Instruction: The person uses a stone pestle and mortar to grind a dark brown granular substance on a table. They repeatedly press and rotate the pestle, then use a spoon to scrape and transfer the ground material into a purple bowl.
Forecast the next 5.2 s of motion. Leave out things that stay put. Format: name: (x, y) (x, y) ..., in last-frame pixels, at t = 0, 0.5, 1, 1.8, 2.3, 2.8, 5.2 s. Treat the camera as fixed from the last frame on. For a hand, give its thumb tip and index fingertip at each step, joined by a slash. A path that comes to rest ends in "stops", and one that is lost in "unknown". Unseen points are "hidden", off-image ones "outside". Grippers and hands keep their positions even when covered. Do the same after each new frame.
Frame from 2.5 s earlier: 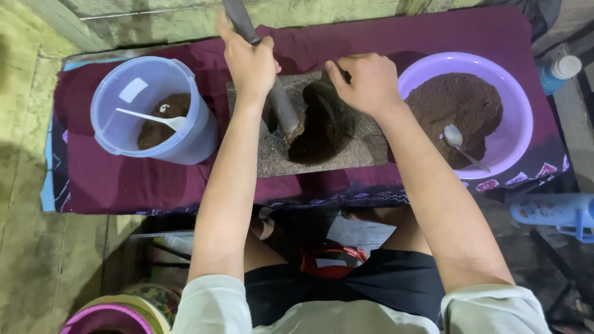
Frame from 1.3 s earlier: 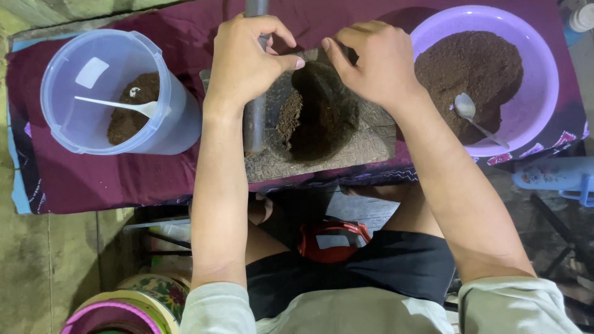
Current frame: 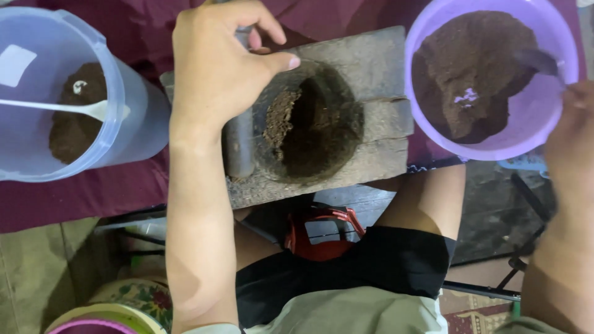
metal spoon: (560, 82) (359, 102) (314, 109) (349, 114) (349, 102) (350, 103) (332, 91)
left hand: (303, 59)/(285, 47) (296, 53)/(273, 42) stops
right hand: (573, 89)/(558, 107) (391, 125)/(396, 123) (325, 109)/(324, 118) (372, 105)/(378, 104) (381, 103)/(389, 103) (387, 105)/(393, 108) (358, 109)/(358, 106)

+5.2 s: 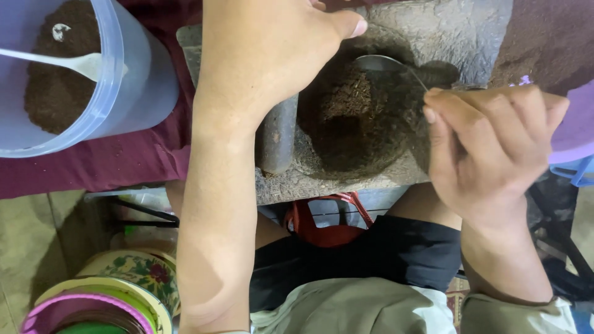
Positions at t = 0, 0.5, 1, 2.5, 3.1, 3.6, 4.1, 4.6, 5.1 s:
metal spoon: (418, 80) (376, 111) (375, 145) (424, 130) (441, 118) (361, 136) (378, 96) (377, 131) (414, 118)
right hand: (434, 103)/(433, 99) (377, 121)/(377, 127) (385, 154)/(389, 154) (451, 170)/(444, 162) (455, 163)/(458, 152) (358, 157)/(372, 163) (375, 105)/(376, 96) (377, 134)/(388, 137) (433, 118)/(434, 118)

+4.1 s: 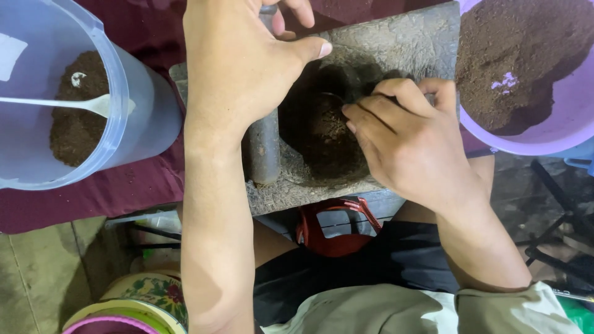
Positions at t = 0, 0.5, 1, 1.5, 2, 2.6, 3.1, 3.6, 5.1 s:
gray cylindrical pestle: (265, 97) (262, 100) (260, 97) (264, 97) (265, 97) (265, 98) (265, 98) (266, 98) (256, 60)
metal spoon: (351, 108) (354, 138) (384, 124) (415, 111) (414, 108) (380, 132) (360, 140) (368, 145) hidden
left hand: (330, 43)/(301, 31) (334, 43)/(307, 32) (332, 41)/(313, 31) (333, 42)/(309, 35) (332, 40)/(305, 37) (331, 44)/(303, 32) (332, 41)/(302, 32) (331, 41)/(304, 32) (317, 4)/outside
right hand: (349, 116)/(349, 108) (353, 142)/(364, 143) (397, 122)/(400, 122) (454, 108)/(458, 110) (459, 121)/(465, 120) (409, 137)/(407, 141) (374, 142)/(383, 151) (379, 139)/(386, 150) (479, 147)/(527, 79)

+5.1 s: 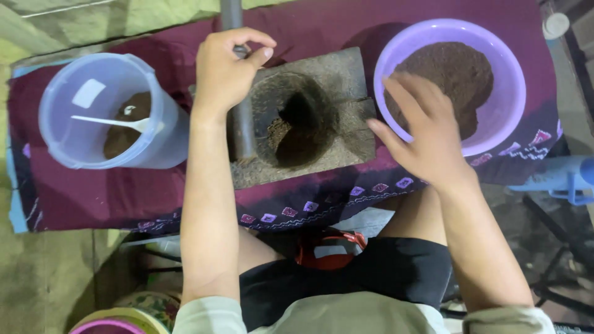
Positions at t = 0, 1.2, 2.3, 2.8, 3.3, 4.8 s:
gray cylindrical pestle: (238, 79) (240, 90) (274, 89) (286, 82) (267, 69) (279, 79)
left hand: (271, 50)/(277, 43) (226, 12)/(223, 42) (298, 49)/(279, 98) (309, 48)/(288, 88) (289, 30)/(287, 81) (297, 44)/(278, 85)
right hand: (372, 123)/(384, 80) (304, 92)/(322, 54) (305, 89)/(317, 71) (312, 77)/(318, 69) (301, 85)/(316, 62) (296, 85)/(316, 58)

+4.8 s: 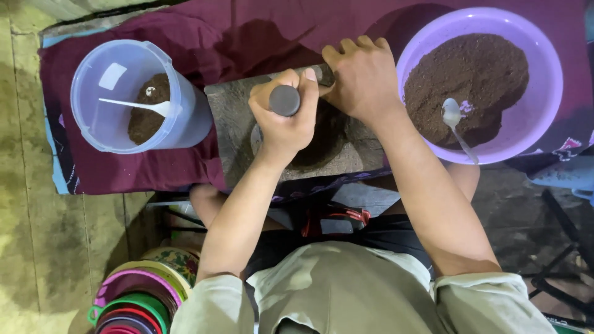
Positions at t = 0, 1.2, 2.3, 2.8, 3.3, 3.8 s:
gray cylindrical pestle: (290, 107) (285, 109) (240, 144) (266, 124) (278, 120) (282, 119)
left hand: (310, 73)/(289, 112) (303, 76)/(290, 111) (242, 104)/(230, 159) (279, 84)/(283, 131) (294, 88)/(278, 125) (297, 89)/(292, 124)

